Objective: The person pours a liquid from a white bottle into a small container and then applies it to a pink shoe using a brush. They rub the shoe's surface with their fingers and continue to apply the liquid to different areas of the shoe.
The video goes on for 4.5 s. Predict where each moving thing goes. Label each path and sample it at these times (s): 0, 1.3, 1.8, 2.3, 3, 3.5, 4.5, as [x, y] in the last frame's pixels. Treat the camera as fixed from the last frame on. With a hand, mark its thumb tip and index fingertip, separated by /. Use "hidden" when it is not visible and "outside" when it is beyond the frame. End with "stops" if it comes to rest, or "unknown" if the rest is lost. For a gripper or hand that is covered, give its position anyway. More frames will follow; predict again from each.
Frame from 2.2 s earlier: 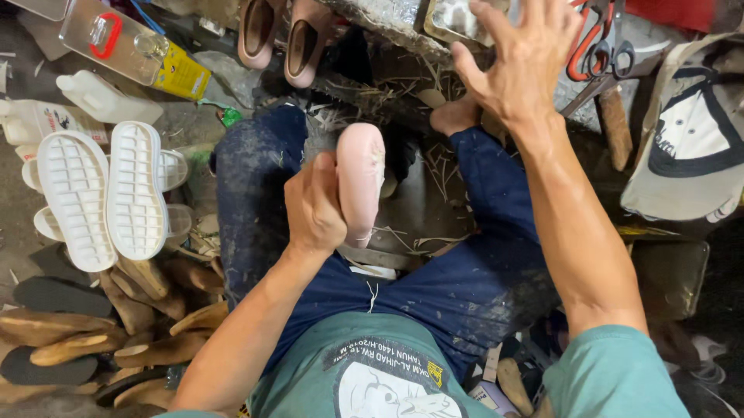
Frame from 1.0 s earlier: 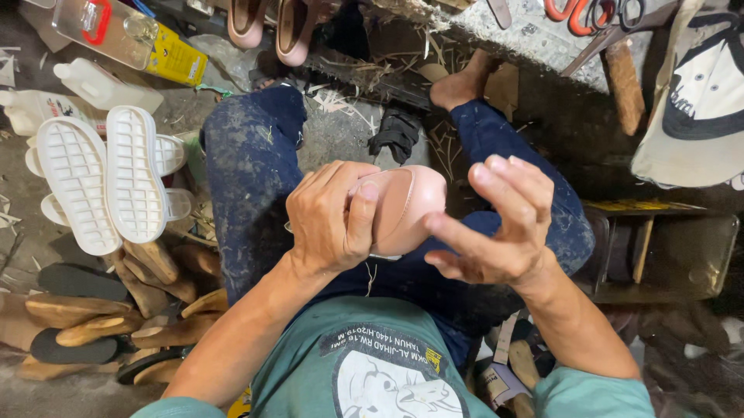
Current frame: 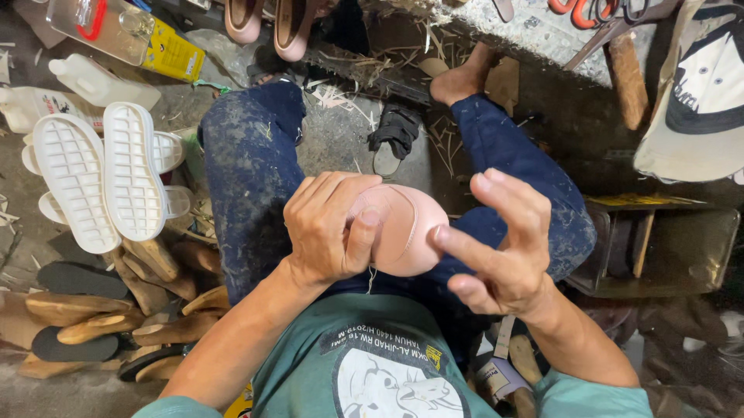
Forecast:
pink shoe on a last: [398, 229] [382, 225] [379, 235] [370, 234] [354, 210] [327, 198] [352, 221]
left hand: [371, 217]/[379, 192] [357, 204]/[375, 210] [361, 189]/[374, 177] [350, 179]/[379, 177] [326, 165]/[377, 175] [296, 155]/[358, 169] [332, 179]/[370, 193]
right hand: [465, 299]/[439, 246] [421, 273]/[412, 214] [392, 291]/[372, 218] [396, 307]/[354, 268] [475, 80]/[506, 16] [448, 1]/outside [405, 290]/[382, 244]

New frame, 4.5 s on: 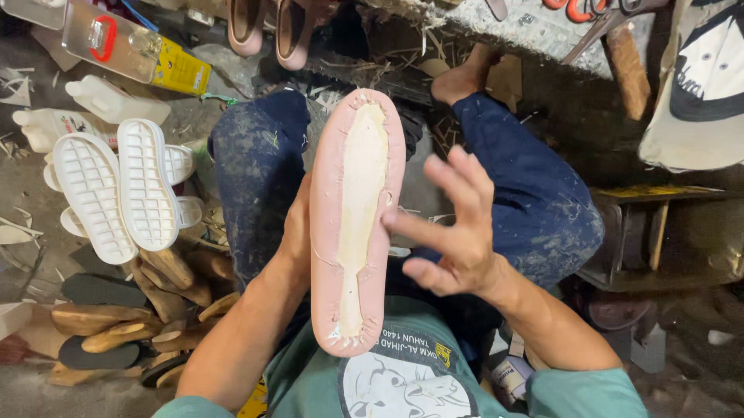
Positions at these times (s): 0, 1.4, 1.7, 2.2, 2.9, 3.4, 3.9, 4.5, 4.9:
pink shoe on a last: [356, 223] [362, 171] [368, 187] [380, 202] [357, 185] [379, 211] [375, 199] [384, 236] [361, 220]
left hand: [334, 182]/[372, 194] [322, 136]/[364, 130] [328, 150]/[374, 145] [345, 152]/[385, 158] [321, 133]/[369, 139] [353, 154]/[390, 186] [343, 144]/[368, 161] [358, 195]/[381, 193] [329, 170]/[386, 171]
right hand: [407, 289]/[384, 244] [429, 292]/[388, 233] [419, 361]/[398, 303] [441, 255]/[419, 197] [456, 4]/outside [397, 268]/[371, 222] [394, 329]/[355, 274] [444, 209]/[421, 140] [499, 217]/[469, 174]

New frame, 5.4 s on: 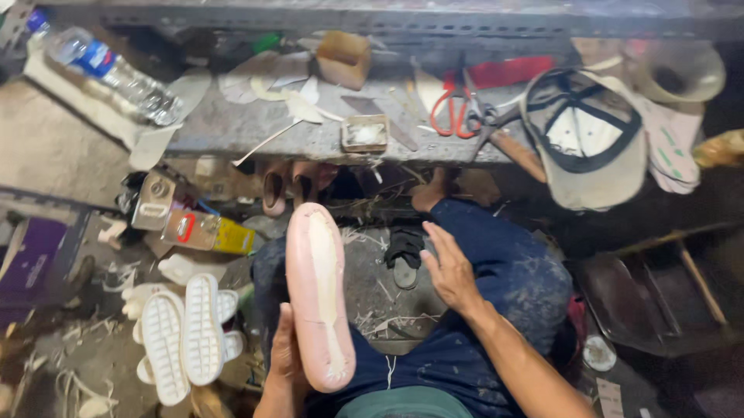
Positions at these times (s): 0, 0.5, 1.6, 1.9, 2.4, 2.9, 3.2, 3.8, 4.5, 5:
pink shoe on a last: [319, 296] [333, 238] [682, 77] outside outside outside outside hidden hidden hidden
pink shoe on a last: hidden hidden hidden hidden hidden hidden outside [361, 278] [313, 298] [296, 275]
left hand: [292, 314]/[319, 293] [314, 282]/[302, 231] [697, 48]/[671, 35] outside outside [375, 275]/[378, 259] [369, 282]/[375, 265] [329, 306]/[351, 246] [276, 294]/[313, 274] [273, 283]/[286, 249]
right hand: [428, 259]/[428, 231] [426, 269]/[429, 241] [408, 285]/[407, 255] [422, 280]/[420, 259] [512, 274]/[509, 244] outside outside [411, 284]/[425, 239] [366, 173]/[364, 142] [369, 158]/[368, 139]

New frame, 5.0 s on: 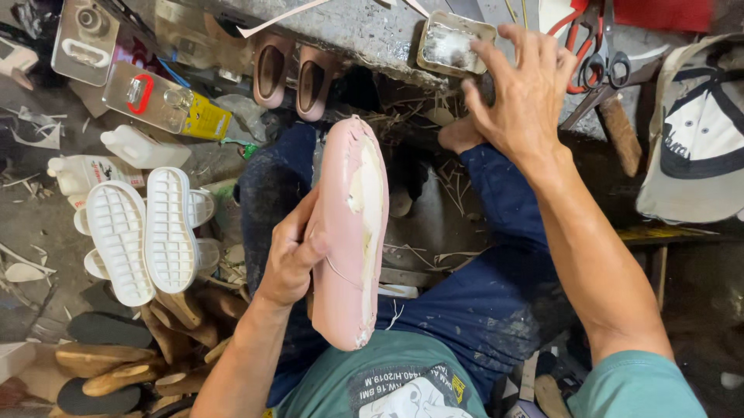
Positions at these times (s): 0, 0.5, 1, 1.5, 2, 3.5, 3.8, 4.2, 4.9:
pink shoe on a last: [350, 232] [388, 277] [394, 289] [399, 292] [389, 289] [387, 268] [385, 272] [377, 268] [381, 283]
left hand: [327, 245]/[332, 186] [385, 323]/[380, 243] [393, 340]/[395, 264] [392, 343]/[395, 270] [389, 327]/[385, 252] [379, 255]/[382, 201] [379, 250]/[383, 201] [372, 245]/[376, 197] [381, 269]/[386, 216]
right hand: [470, 83]/[481, 53] [457, 308]/[447, 254] [454, 308]/[450, 259] [477, 319]/[458, 262] [436, 342]/[415, 307] [428, 287]/[409, 243] [433, 290]/[419, 226] [419, 324]/[400, 275] [443, 301]/[417, 246]

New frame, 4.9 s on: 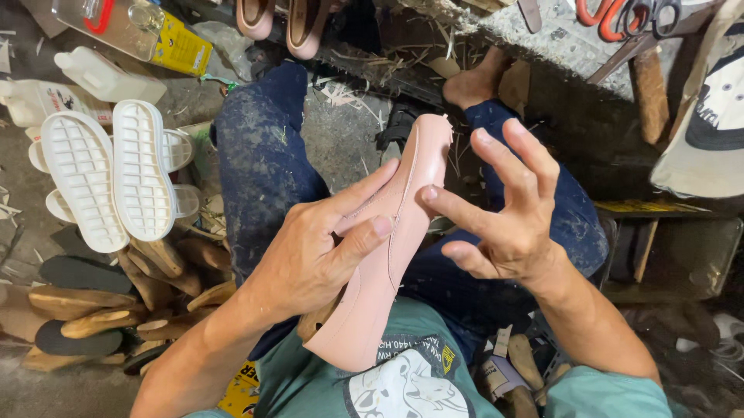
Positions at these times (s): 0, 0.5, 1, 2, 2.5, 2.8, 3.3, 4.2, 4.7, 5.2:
pink shoe on a last: [381, 244] [386, 248] [386, 247] [362, 214] [360, 158] [371, 138] [405, 180] [399, 184] [372, 167] [361, 136]
left hand: [384, 228]/[391, 168] [389, 239]/[399, 177] [387, 252]/[397, 190] [337, 210]/[355, 168] [332, 146]/[334, 104] [347, 139]/[341, 88] [381, 185]/[384, 123] [381, 185]/[384, 127] [356, 153]/[355, 108] [343, 115]/[340, 77]
right hand: [450, 267]/[424, 205] [460, 280]/[430, 217] [475, 237]/[447, 185] [504, 78]/[543, 9] [483, 4]/outside [502, 103]/[507, 57] [436, 302]/[414, 246] [440, 308]/[409, 258] [508, 133]/[526, 77] [480, 5]/outside

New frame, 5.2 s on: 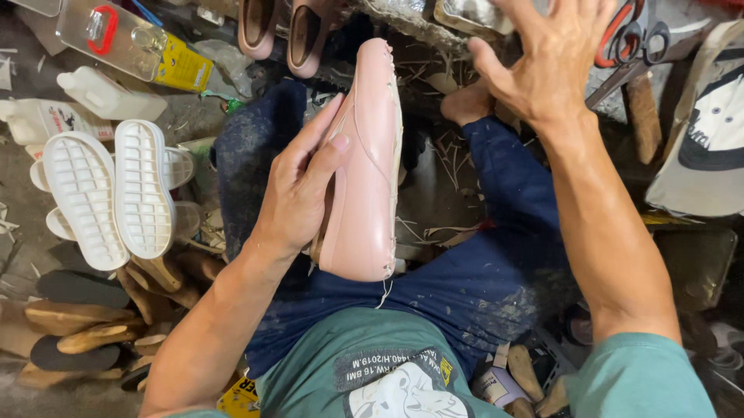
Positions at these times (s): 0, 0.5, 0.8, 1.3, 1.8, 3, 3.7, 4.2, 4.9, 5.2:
pink shoe on a last: [362, 163] [389, 177] [402, 195] [398, 201] [403, 208] [395, 211] [363, 194] [367, 198] [388, 240] [388, 247]
left hand: [343, 144]/[340, 105] [377, 161]/[374, 113] [394, 180]/[392, 130] [393, 183]/[388, 135] [397, 199]/[395, 144] [384, 212]/[385, 156] [352, 178]/[347, 137] [363, 164]/[364, 141] [390, 203]/[389, 179] [389, 209]/[393, 193]
right hand: [476, 35]/outside [457, 321]/[431, 261] [434, 356]/[408, 305] [445, 368]/[412, 324] [451, 323]/[423, 272] [479, 303]/[429, 263] [475, 60]/[494, 10] [490, 98]/[502, 55] [444, 331]/[414, 286] [436, 344]/[413, 306]

